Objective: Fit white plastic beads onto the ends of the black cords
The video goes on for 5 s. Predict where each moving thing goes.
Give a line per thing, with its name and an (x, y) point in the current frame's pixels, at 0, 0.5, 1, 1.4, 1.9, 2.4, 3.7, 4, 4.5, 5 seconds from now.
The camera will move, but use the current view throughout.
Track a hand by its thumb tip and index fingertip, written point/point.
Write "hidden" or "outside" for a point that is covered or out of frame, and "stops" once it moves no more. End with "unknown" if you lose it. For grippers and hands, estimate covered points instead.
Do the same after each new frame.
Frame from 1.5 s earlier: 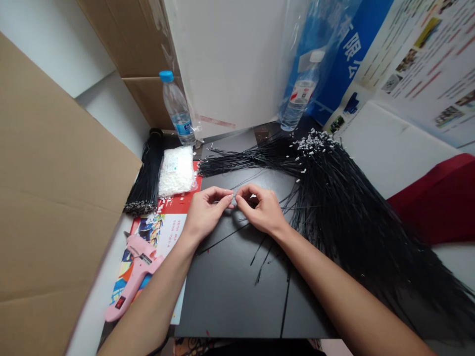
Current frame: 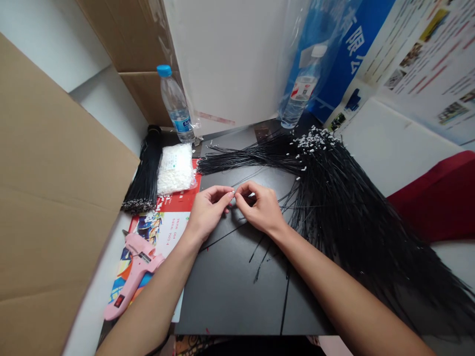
black cord: (284, 204) (293, 200) (349, 172) (336, 178) hidden hidden hidden hidden hidden hidden
black cord: hidden hidden hidden hidden hidden (240, 158) hidden (269, 188) (286, 204) (287, 208)
white plastic bead: (234, 193) (241, 191) (324, 119) hidden hidden hidden hidden hidden hidden hidden
white plastic bead: hidden hidden hidden hidden hidden hidden (180, 190) (225, 191) (233, 193) (233, 192)
left hand: (239, 193)/(235, 193) (226, 182)/(221, 181) (222, 186)/(222, 187) (259, 225)/(261, 224) (174, 193)/(177, 192) (169, 198)/(177, 200) (178, 191)/(179, 195) (228, 192)/(221, 194) (236, 195)/(234, 195) (238, 192)/(233, 192)
right hand: (238, 195)/(236, 198) (242, 193)/(239, 190) (327, 118)/(325, 121) (308, 140)/(319, 135) (219, 166)/(221, 165) (215, 168)/(214, 169) unknown

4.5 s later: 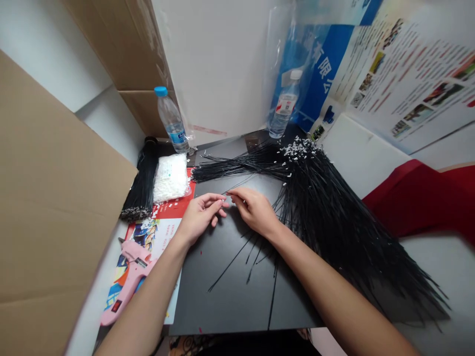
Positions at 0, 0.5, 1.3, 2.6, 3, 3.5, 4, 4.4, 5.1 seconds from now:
black cord: (271, 208) (271, 212) (273, 215) (274, 217) (277, 221) (274, 214) (276, 213) (275, 211) (274, 209)
left hand: (226, 201)/(225, 200) (227, 198)/(224, 199) (227, 200)/(226, 200) (229, 205)/(227, 199) (231, 205)/(228, 203) (224, 211)/(225, 210) (227, 205)/(225, 208) stops
right hand: (233, 197)/(225, 195) (229, 200)/(224, 205) (229, 204)/(227, 206) (229, 210)/(230, 212) (227, 211)/(228, 213) (226, 211)/(226, 215) (226, 211)/(229, 214) stops

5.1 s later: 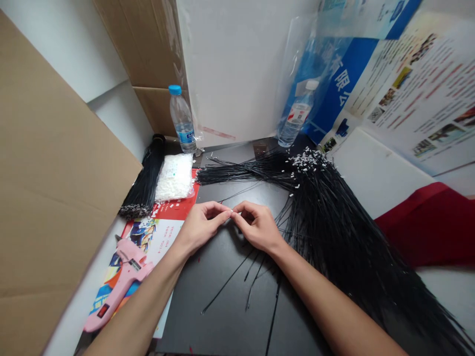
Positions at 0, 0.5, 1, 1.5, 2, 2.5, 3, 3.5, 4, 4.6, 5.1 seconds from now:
black cord: (281, 222) (280, 215) (338, 197) hidden hidden hidden hidden hidden hidden hidden hidden
black cord: hidden hidden hidden hidden (278, 149) (274, 212) (278, 223) (278, 222) (278, 223) (280, 224) (282, 226)
white plastic bead: hidden hidden hidden hidden hidden (207, 203) (225, 212) (225, 210) (230, 213) stops
left hand: (235, 212)/(231, 216) (226, 206)/(223, 203) (208, 206)/(210, 203) (213, 200)/(216, 203) (167, 204)/(170, 205) (209, 203)/(210, 204) (227, 213)/(227, 211) (228, 211)/(229, 206) (232, 214)/(232, 211) stops
right hand: (232, 215)/(231, 219) (235, 209)/(233, 213) (321, 146)/(324, 150) (217, 206)/(212, 199) (287, 143)/(276, 139) (227, 206)/(225, 210) (227, 214)/(228, 218) (229, 215)/(231, 219) stops

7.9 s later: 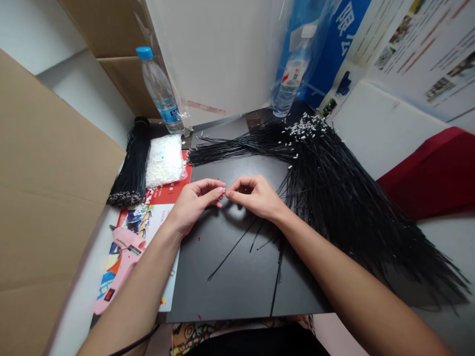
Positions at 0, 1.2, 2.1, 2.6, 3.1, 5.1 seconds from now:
black cord: (279, 199) (282, 199) (278, 197) (277, 196) (277, 194) (349, 120)
left hand: (228, 190)/(225, 187) (230, 191)/(227, 189) (231, 184)/(225, 184) (233, 185)/(226, 186) (226, 182)/(224, 184) (163, 182)/(173, 178)
right hand: (225, 195)/(227, 199) (230, 196)/(231, 199) (224, 191)/(226, 192) (225, 191)/(226, 196) (225, 188)/(225, 193) (324, 73)/(332, 84)

